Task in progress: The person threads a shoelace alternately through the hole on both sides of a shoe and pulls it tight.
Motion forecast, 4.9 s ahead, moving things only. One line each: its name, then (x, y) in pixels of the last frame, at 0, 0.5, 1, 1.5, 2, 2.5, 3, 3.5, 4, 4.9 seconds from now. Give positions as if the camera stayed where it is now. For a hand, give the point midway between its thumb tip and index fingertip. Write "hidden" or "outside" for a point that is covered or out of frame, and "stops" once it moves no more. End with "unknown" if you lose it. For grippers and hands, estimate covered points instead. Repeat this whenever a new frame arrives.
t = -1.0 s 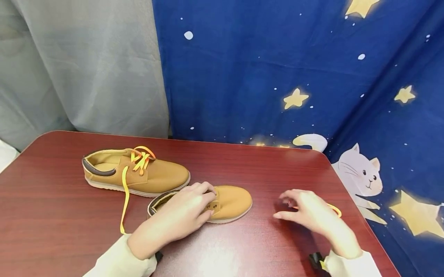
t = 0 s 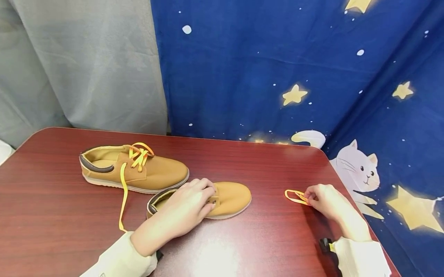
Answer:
yellow-orange shoelace: (302, 198) (308, 198) (292, 194) (266, 201) (257, 203) (257, 203) (259, 202) (261, 202) (261, 205) (259, 206)
right hand: (303, 201) (307, 185) (302, 179) (267, 203) (219, 218) (212, 216) stops

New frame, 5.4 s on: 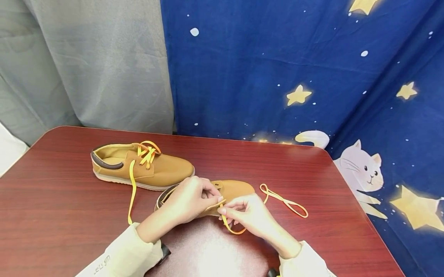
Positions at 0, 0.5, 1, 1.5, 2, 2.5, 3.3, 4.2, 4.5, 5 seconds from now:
yellow-orange shoelace: (266, 199) (266, 199) (266, 199) (266, 197) (266, 196) (266, 197) (214, 194) (230, 217) stops
left hand: (216, 200) (216, 191) (217, 198) (219, 195) (219, 194) (218, 198) (173, 139) (222, 179) (222, 188) (214, 195)
right hand: (216, 213) (219, 211) (220, 209) (220, 203) (221, 208) (222, 209) (222, 210) (216, 191) (217, 184) (213, 177)

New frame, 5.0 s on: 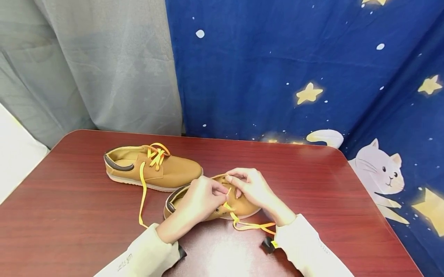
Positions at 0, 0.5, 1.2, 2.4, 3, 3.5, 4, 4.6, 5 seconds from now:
yellow-orange shoelace: (236, 221) (236, 222) (235, 221) (234, 215) (234, 216) (233, 217) (232, 215) (229, 208) (226, 197)
left hand: (221, 197) (217, 189) (217, 190) (213, 182) (213, 184) stops
right hand: (221, 179) (222, 183) (220, 183) (221, 172) (219, 176) (218, 178) (222, 160) (228, 129) (229, 119)

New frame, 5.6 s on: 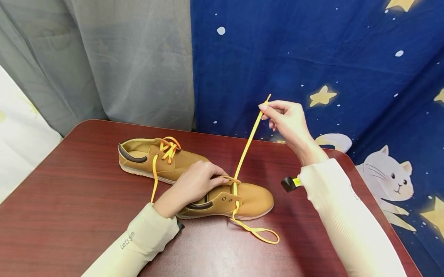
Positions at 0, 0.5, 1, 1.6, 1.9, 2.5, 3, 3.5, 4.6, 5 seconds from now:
left hand: (225, 182) (225, 183) (225, 184) (225, 184) (226, 184) (222, 192) (221, 197) (221, 199) (224, 201) (225, 199)
right hand: (256, 108) (260, 127) (275, 117) (287, 108) (288, 126) (257, 177) (241, 199) (230, 200) (225, 209) (225, 210)

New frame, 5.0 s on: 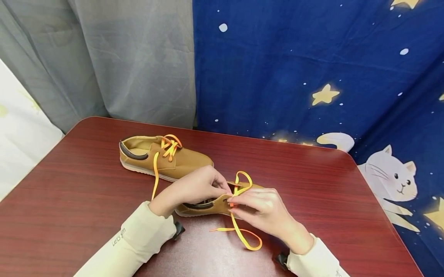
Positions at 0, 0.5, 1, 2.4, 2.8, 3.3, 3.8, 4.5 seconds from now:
left hand: (226, 197) (215, 186) (208, 183) (191, 174) (183, 162) (183, 144) (170, 136) (193, 155)
right hand: (226, 208) (246, 217) (241, 201) (236, 199) (234, 202) (234, 203) (235, 205) (236, 225)

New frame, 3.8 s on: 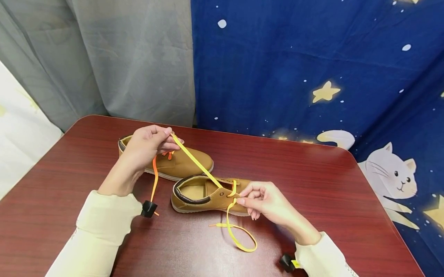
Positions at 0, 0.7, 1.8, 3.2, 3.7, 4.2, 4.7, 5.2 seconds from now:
yellow-orange shoelace: (228, 193) (230, 194) (233, 208) (235, 203) stops
left hand: (169, 134) (192, 153) (217, 177) (219, 176) (221, 176) (220, 175) (220, 175) (221, 182)
right hand: (235, 203) (235, 223) (254, 230) (237, 158) (231, 164) (229, 170) (226, 174) (226, 178)

